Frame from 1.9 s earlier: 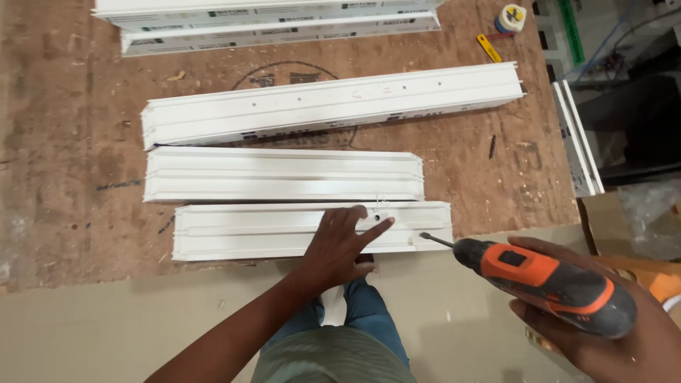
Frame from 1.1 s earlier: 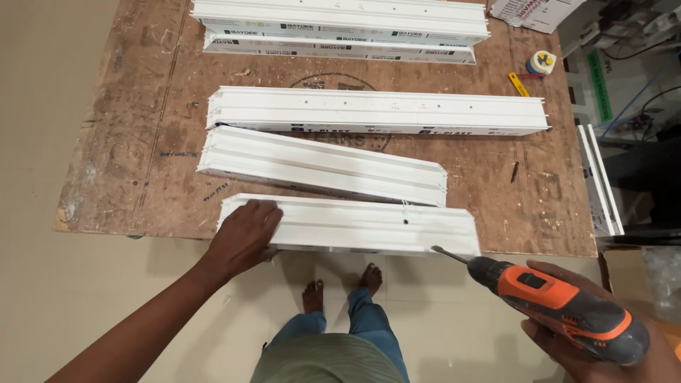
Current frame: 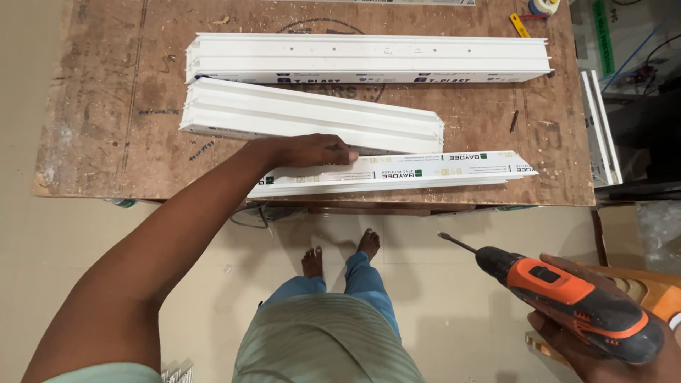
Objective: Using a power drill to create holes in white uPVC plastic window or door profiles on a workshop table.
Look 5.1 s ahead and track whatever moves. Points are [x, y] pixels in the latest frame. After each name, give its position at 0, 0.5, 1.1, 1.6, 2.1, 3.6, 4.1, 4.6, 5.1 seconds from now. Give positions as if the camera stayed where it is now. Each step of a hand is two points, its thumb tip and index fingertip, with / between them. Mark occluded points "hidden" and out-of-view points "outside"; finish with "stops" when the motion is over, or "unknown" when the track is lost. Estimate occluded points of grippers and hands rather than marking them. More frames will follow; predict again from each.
orange and black cordless drill: [572, 305] [563, 298] [442, 194] [416, 175] [409, 176] [391, 154] stops
short white uPVC profile: [388, 173] [381, 191] [373, 187] [366, 192] [366, 195] [373, 216] stops
left hand: [352, 159]/[343, 153] [333, 229]/[354, 168] [340, 220]/[347, 157] [339, 216]/[347, 159] [333, 214]/[348, 163] [388, 149]/[401, 138] [384, 149]/[401, 135] stops
right hand: [539, 319]/[548, 270] [531, 315]/[536, 262] [426, 225]/[419, 169] [405, 203]/[395, 155] [398, 204]/[388, 157] [389, 187]/[393, 166] [394, 194]/[398, 176] [396, 196]/[393, 174] [392, 192]/[393, 171]

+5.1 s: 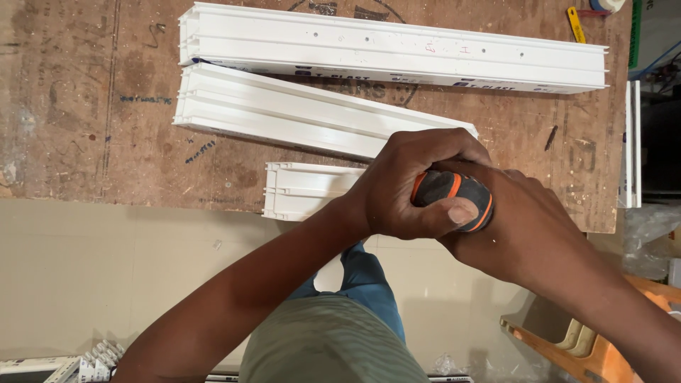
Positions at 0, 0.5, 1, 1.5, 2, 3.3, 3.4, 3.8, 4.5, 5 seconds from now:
orange and black cordless drill: [452, 198] [445, 197] [510, 233] [585, 251] [628, 260] [660, 279] [658, 278] [661, 282] [641, 282] [643, 288]
short white uPVC profile: [323, 115] [323, 115] [323, 115] [323, 115] [355, 147] [401, 134] [407, 138] [402, 133] [425, 160] [426, 179]
left hand: [470, 214]/[472, 176] [450, 213]/[458, 167] [348, 194]/[352, 183] [368, 198]/[363, 185] [322, 177]/[327, 164] [418, 154]/[409, 111] [424, 155]/[415, 109] [429, 142]/[405, 106] [424, 193]/[437, 161] [433, 218]/[454, 197]
right hand: [444, 236]/[444, 206] [437, 229]/[434, 195] [486, 265]/[475, 208] unknown

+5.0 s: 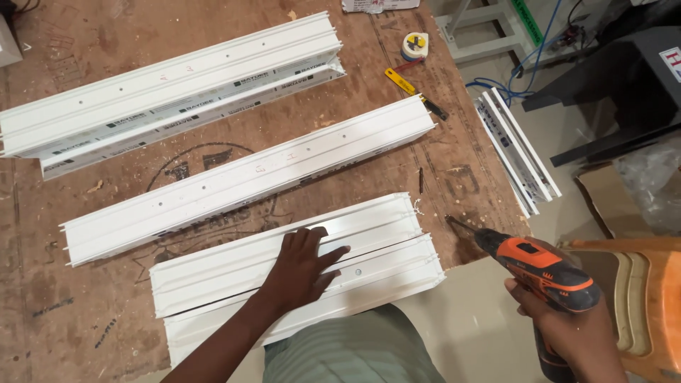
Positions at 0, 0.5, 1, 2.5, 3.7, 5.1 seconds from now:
orange and black cordless drill: [541, 268] [478, 263] [457, 232] [459, 224] stops
short white uPVC profile: [314, 301] [314, 301] [314, 301] [159, 364] [248, 351] [292, 309]
short white uPVC profile: [287, 255] [287, 253] [281, 242] [267, 260] stops
left hand: [338, 275]/[347, 249] [338, 271]/[347, 245] [294, 245]/[315, 231] outside outside/[233, 339] [311, 335]/[304, 274]
right hand: [509, 283]/[525, 249] [454, 267]/[493, 241] [461, 255]/[467, 207] [336, 303]/[347, 272] [363, 343]/[359, 338] [403, 252]/[410, 240]

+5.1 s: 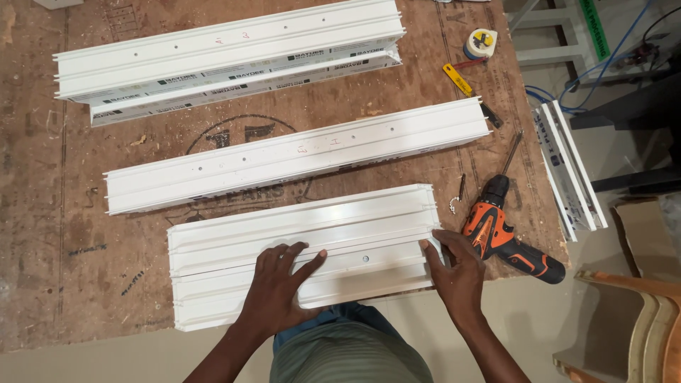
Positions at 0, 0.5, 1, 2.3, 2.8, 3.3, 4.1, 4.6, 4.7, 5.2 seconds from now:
orange and black cordless drill: [493, 229] [493, 229] [493, 229] [450, 231] [432, 227] [414, 218] [406, 214] stops
left hand: [323, 310]/[325, 250] [325, 309]/[323, 251] [324, 306]/[322, 247] [350, 249]/[342, 208] [351, 247]/[342, 208] [355, 225]/[350, 196] [390, 216]/[434, 182] [383, 219]/[424, 187] stops
right hand: [427, 245]/[435, 235] [427, 244]/[435, 235] [457, 246]/[462, 231] [440, 260]/[431, 211] [420, 255]/[414, 210] [401, 249]/[398, 209] [405, 248]/[405, 224] stops

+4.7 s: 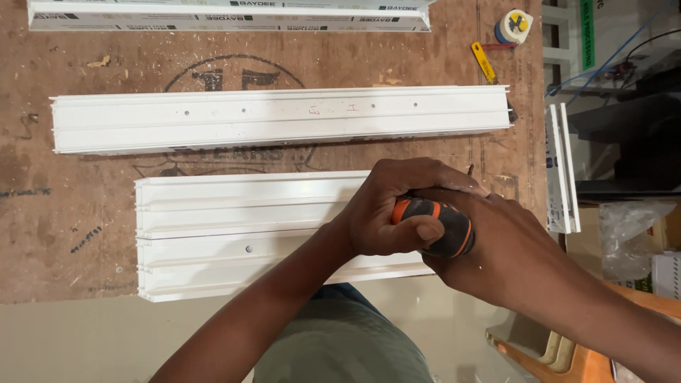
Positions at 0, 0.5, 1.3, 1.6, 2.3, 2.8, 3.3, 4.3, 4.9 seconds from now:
orange and black cordless drill: [436, 226] [434, 225] [437, 218] [437, 220] [424, 222] [446, 235] [308, 277] [271, 249] [253, 241]
left hand: [435, 234]/[466, 195] [431, 230]/[463, 193] [427, 218]/[465, 183] [433, 219]/[463, 184] [388, 219]/[421, 173] [214, 261]/[212, 241] [222, 267]/[211, 243] [227, 258]/[225, 243] [165, 276]/[209, 186]
right hand: [431, 258]/[430, 234] [430, 259]/[425, 232] [429, 248]/[429, 226] [429, 251]/[426, 221] [421, 261]/[410, 207] [434, 282]/[420, 220] [298, 321]/[290, 257] [253, 286]/[256, 228] [247, 287]/[234, 219]

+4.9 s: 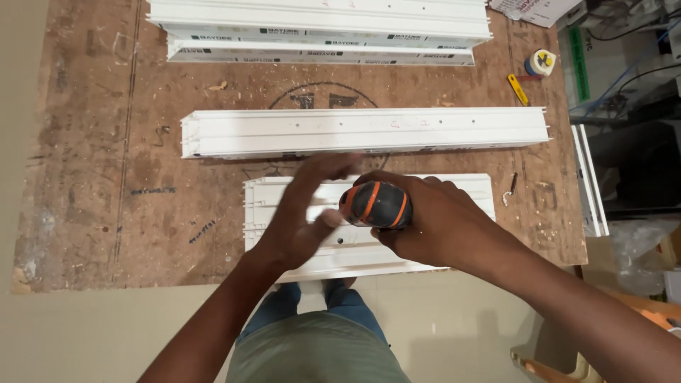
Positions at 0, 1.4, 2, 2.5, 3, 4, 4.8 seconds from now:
orange and black cordless drill: [377, 204] [382, 202] [383, 201] [384, 201] [386, 202] [427, 234] [553, 217]
left hand: [339, 216]/[350, 157] [371, 193]/[407, 160] [366, 190]/[404, 158] [367, 193]/[404, 156] [372, 191]/[405, 156] [335, 236]/[326, 207] [331, 263]/[321, 241]
right hand: [375, 240]/[356, 189] [385, 232]/[372, 196] [389, 232]/[374, 196] [382, 230]/[371, 199] [388, 231]/[370, 194] [424, 261]/[410, 208] [553, 245]/[578, 191]

